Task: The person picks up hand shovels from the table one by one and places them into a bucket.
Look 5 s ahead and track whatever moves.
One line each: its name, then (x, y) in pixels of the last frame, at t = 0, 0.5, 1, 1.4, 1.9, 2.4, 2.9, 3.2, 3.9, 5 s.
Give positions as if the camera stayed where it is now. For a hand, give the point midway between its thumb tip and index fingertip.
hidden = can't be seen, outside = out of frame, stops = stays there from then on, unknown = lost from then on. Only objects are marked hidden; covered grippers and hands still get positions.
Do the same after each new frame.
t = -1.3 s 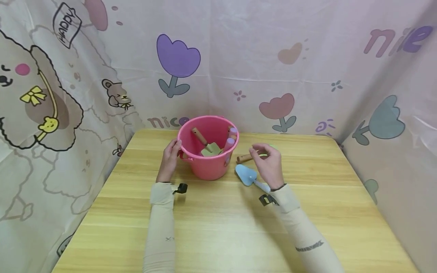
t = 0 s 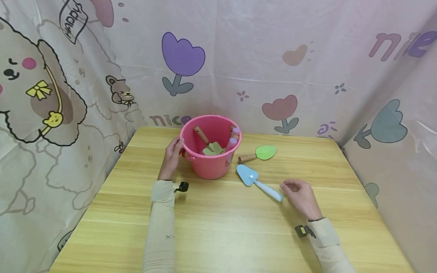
light blue hand shovel: (257, 183) (259, 183) (260, 181) (262, 178) (262, 175) (263, 174) (268, 170) (274, 163) (278, 153) (254, 137)
right hand: (280, 185) (272, 192) (270, 193) (272, 182) (274, 175) (274, 172) (282, 166) (289, 159) (296, 147) (274, 129)

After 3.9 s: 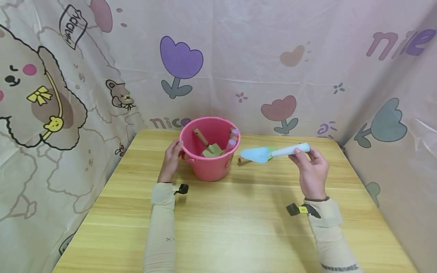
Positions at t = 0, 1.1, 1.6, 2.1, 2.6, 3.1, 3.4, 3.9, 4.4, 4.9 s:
light blue hand shovel: (274, 153) (251, 138) (236, 140) (227, 146) (225, 149) (228, 148) stops
right hand: (295, 147) (272, 130) (253, 130) (237, 135) (227, 141) (227, 142) (229, 143) (254, 148) (247, 152) (236, 158)

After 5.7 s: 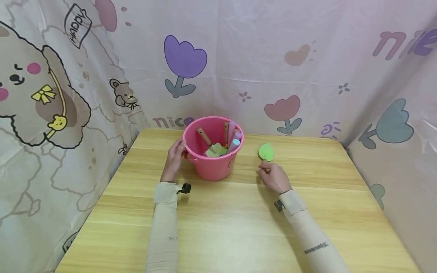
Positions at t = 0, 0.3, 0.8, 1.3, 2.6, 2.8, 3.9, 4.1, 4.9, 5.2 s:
bright green pointed shovel with wooden handle: (266, 159) (271, 159) (281, 157) (287, 159) (288, 148) (286, 141) (238, 140) (232, 140) (218, 152) (205, 155)
right hand: (256, 170) (271, 169) (289, 163) (296, 160) (304, 144) (305, 137) (261, 125) (254, 126) (233, 136) (230, 139)

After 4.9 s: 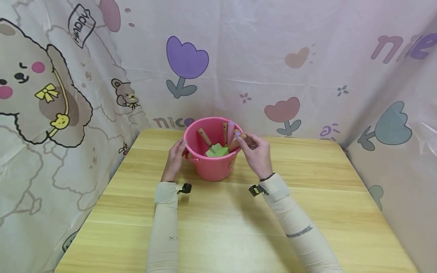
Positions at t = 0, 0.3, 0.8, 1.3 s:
right hand: (234, 137) (231, 140) (227, 146) (228, 148)

